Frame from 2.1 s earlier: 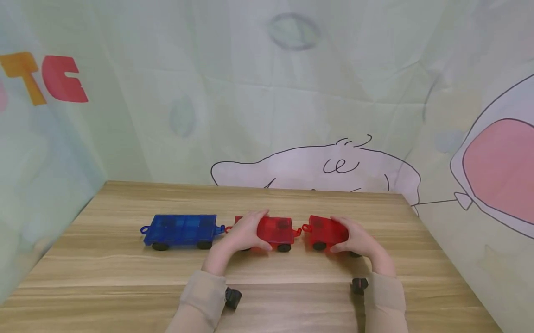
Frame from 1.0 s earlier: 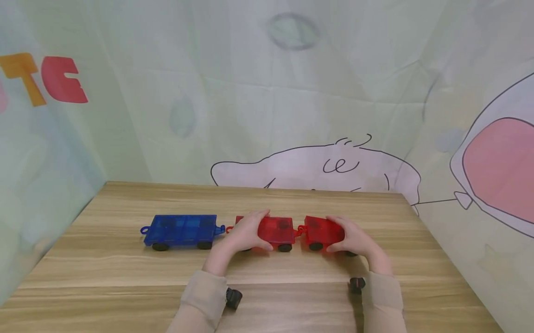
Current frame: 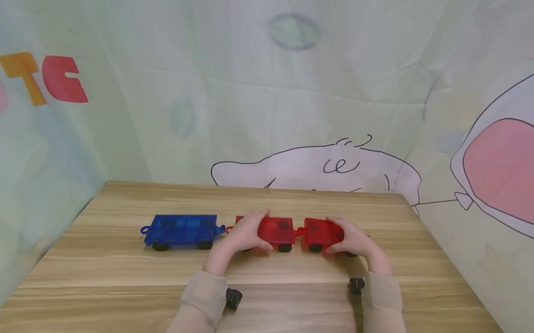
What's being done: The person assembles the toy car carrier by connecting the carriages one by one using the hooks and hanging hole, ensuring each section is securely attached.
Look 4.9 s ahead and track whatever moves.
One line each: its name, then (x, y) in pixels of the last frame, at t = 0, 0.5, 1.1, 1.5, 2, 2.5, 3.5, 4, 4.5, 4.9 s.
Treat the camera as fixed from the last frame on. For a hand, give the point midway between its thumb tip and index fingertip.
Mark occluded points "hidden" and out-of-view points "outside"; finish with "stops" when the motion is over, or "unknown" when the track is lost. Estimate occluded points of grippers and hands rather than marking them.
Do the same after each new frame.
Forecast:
left hand: (262, 227) (262, 227) (262, 227) (262, 227) (258, 224) (255, 214) (216, 201) (211, 208) (209, 215) (205, 219)

